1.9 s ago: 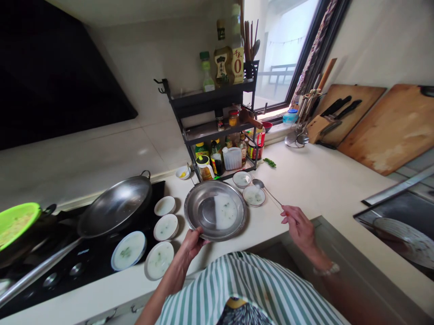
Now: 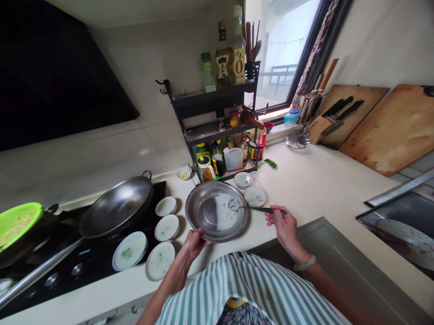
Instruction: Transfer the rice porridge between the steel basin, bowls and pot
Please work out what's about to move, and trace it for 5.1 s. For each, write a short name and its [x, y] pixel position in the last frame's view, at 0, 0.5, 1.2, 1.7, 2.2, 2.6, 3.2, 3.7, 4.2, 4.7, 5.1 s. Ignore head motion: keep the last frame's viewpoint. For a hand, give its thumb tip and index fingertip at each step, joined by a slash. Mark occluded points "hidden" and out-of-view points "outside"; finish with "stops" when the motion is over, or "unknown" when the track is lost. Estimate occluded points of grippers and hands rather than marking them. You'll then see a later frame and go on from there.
small steel ladle: [255, 209] [271, 202] [274, 203] [251, 213] [256, 213] [257, 212] [276, 200] [276, 202] [253, 211] stops
right hand: [274, 206]/[272, 206] [293, 205]/[290, 203] [289, 216]/[283, 209] [265, 218]/[260, 215] [274, 210]/[271, 210] [276, 209]/[273, 209] [296, 204]/[293, 202] [293, 218]/[285, 213] [269, 218]/[264, 215] [271, 213]/[268, 212] [274, 211]/[271, 211]

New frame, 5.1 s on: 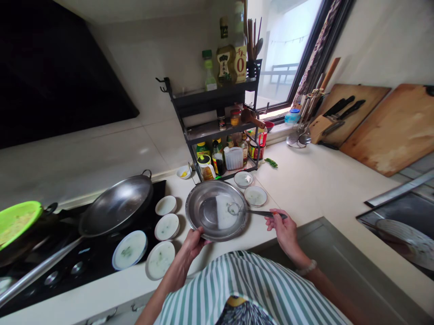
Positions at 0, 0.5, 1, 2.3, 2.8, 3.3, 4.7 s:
small steel ladle: [256, 212] [257, 214] [272, 201] [251, 216] [256, 212] [257, 212] [269, 202]
right hand: [274, 211]/[271, 211] [275, 213]/[273, 213] [295, 205]/[293, 204] [266, 219]/[261, 216] [276, 211]/[272, 211] [278, 211]/[275, 210] [294, 212]/[289, 208]

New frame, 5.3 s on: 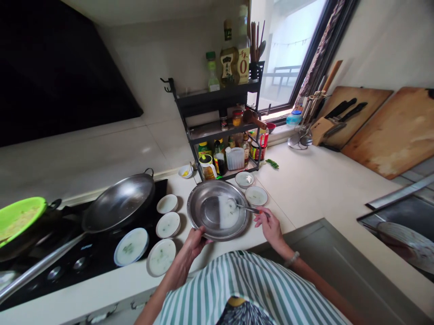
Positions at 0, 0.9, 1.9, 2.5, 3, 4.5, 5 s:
small steel ladle: [247, 208] [255, 211] [275, 201] [259, 207] [252, 212] [257, 212] [278, 201]
right hand: [261, 211]/[257, 210] [273, 210]/[270, 210] [288, 218]/[281, 211] [277, 214]/[273, 211] [270, 212]/[267, 211] [277, 211]/[275, 211] [297, 207]/[294, 204]

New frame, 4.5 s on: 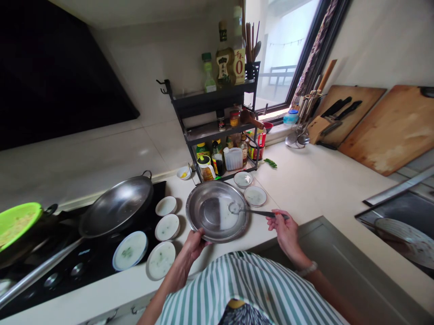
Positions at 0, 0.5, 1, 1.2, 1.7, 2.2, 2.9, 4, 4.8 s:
small steel ladle: [256, 212] [276, 201] [274, 198] [272, 201] [245, 210] [253, 210] [255, 213] [276, 199] [246, 208]
right hand: [276, 211]/[274, 210] [296, 206]/[293, 203] [289, 218]/[283, 212] [293, 214]/[288, 208] [261, 216]/[257, 213] [269, 210]/[267, 210] [274, 212]/[271, 211] [292, 214]/[285, 209] [260, 217]/[256, 214]

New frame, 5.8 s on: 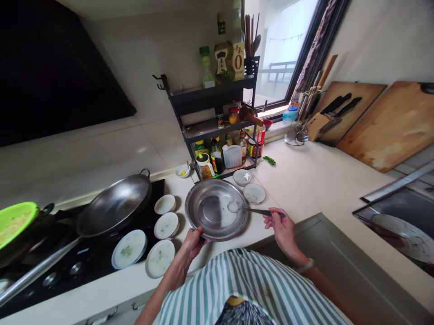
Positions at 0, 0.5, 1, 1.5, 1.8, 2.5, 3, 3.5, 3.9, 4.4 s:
small steel ladle: [254, 210] [261, 207] [274, 198] [255, 204] [245, 202] [256, 203] [274, 196] [273, 196] [249, 201] [251, 205]
left hand: [206, 230]/[205, 225] [206, 230]/[204, 225] [206, 229]/[204, 225] [205, 231]/[203, 225] [203, 228]/[201, 221] [204, 224]/[202, 218] stops
right hand: [273, 210]/[270, 209] [281, 207]/[279, 207] [291, 208]/[286, 204] [273, 212]/[266, 208] [262, 210]/[256, 207] [276, 202]/[273, 201] [296, 198]/[292, 197] [288, 210]/[280, 205] [266, 209]/[259, 206] [271, 203]/[267, 203]

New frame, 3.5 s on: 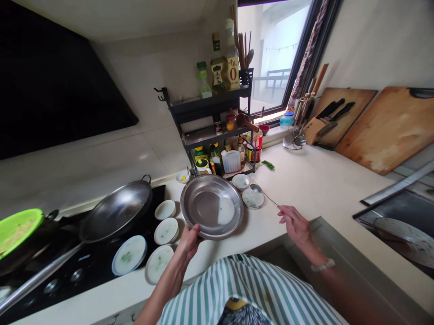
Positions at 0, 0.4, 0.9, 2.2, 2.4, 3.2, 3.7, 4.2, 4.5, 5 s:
small steel ladle: [270, 200] [247, 205] [249, 208] [272, 199] [270, 199] [244, 209] [249, 211] [254, 208] [262, 204] [272, 197]
right hand: [285, 213]/[277, 208] [262, 213]/[256, 210] [267, 207]/[264, 207] [290, 204]/[287, 201] [286, 213]/[279, 208] [260, 213]/[256, 211] [267, 209]/[264, 209] [273, 207]/[271, 207] [283, 203]/[280, 203] [291, 204]/[286, 201]

